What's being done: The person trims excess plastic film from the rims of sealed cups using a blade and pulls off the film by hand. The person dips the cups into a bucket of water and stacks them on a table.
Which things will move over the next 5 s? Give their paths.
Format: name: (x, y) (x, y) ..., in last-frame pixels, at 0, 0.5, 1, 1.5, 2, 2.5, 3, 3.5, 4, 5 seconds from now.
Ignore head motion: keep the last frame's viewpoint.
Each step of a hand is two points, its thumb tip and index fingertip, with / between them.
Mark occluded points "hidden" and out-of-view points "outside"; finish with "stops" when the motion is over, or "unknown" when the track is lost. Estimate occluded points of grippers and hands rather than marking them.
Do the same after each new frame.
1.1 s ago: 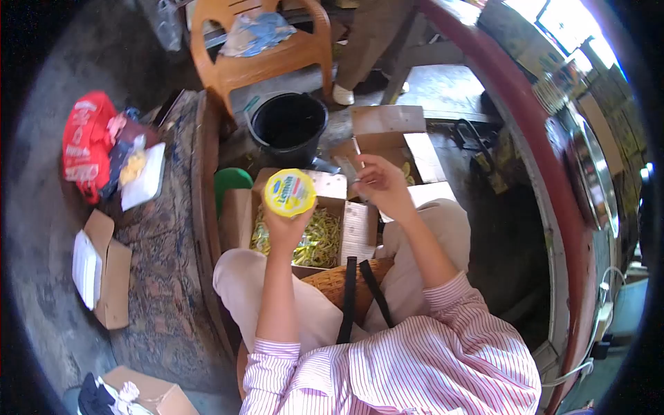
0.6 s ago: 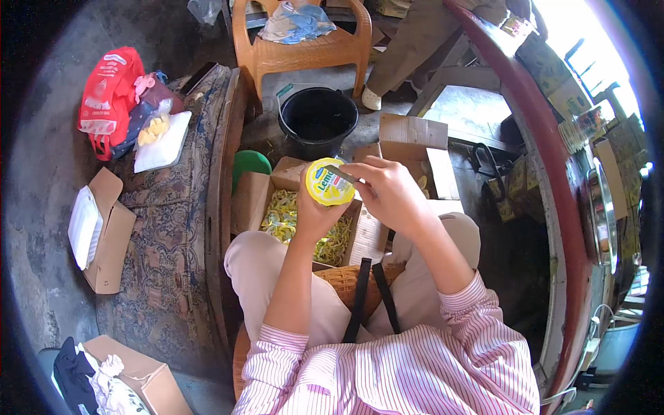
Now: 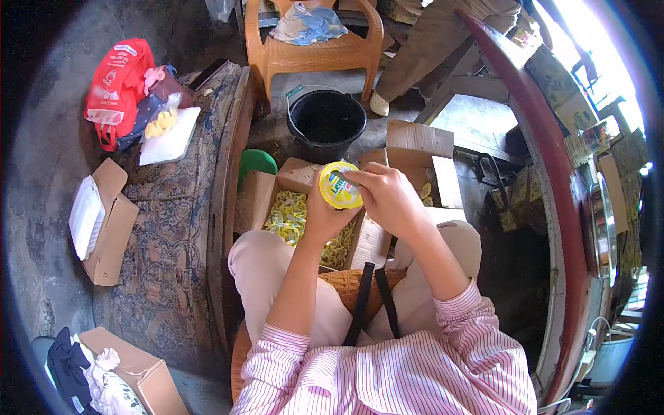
plastic cup with yellow lemon film lid: (340, 186) (340, 187) (340, 186) (332, 182) (353, 198) (351, 199) (352, 199) (353, 198) (345, 195) (327, 125)
flat metal blade: (344, 176) (342, 178) (342, 182) (365, 186) (360, 196) (354, 196) (359, 197) (358, 195) (376, 174) (389, 159)
left hand: (363, 202)/(341, 167) (362, 204)/(341, 169) (360, 202)/(341, 169) (355, 199)/(330, 164) (367, 222)/(356, 181) (366, 221)/(355, 180) (366, 222)/(355, 180) (366, 221)/(355, 180) (360, 219)/(348, 176) (333, 133)/(315, 118)
right hand: (363, 187)/(350, 176) (359, 187)/(346, 178) (362, 189)/(347, 181) (392, 199)/(374, 187) (379, 202)/(364, 196) (370, 204)/(357, 199) (375, 203)/(364, 197) (377, 197)/(362, 196) (398, 180)/(385, 173) (394, 168)/(395, 158)

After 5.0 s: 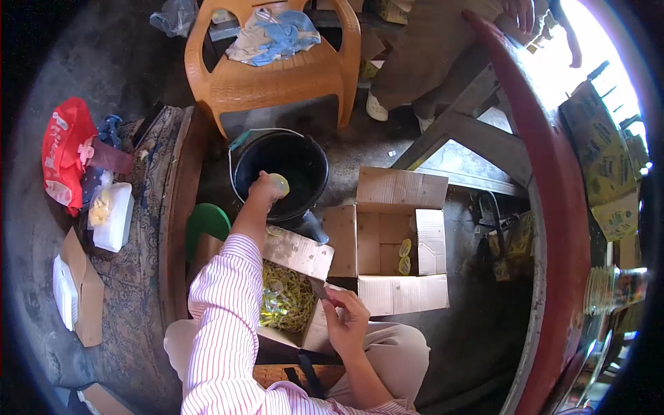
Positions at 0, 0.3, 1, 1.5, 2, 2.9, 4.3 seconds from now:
plastic cup with yellow lemon film lid: (277, 186) (280, 186) (276, 179) (280, 186) (279, 190) (267, 189) (623, 231)
flat metal blade: (320, 289) (322, 286) (321, 288) (320, 292) (324, 303) (333, 239) (615, 339)
left hand: (283, 199)/(264, 176) (280, 196)/(270, 183) (278, 187)/(267, 176) (279, 191)/(270, 179) (277, 201)/(271, 190) (271, 203)/(260, 179) (619, 258)/(625, 227)
right hand: (325, 302)/(326, 291) (325, 301)/(327, 290) (324, 305)/(327, 290) (322, 307)/(327, 291) (324, 311)/(329, 297) (323, 263)/(330, 245) unknown

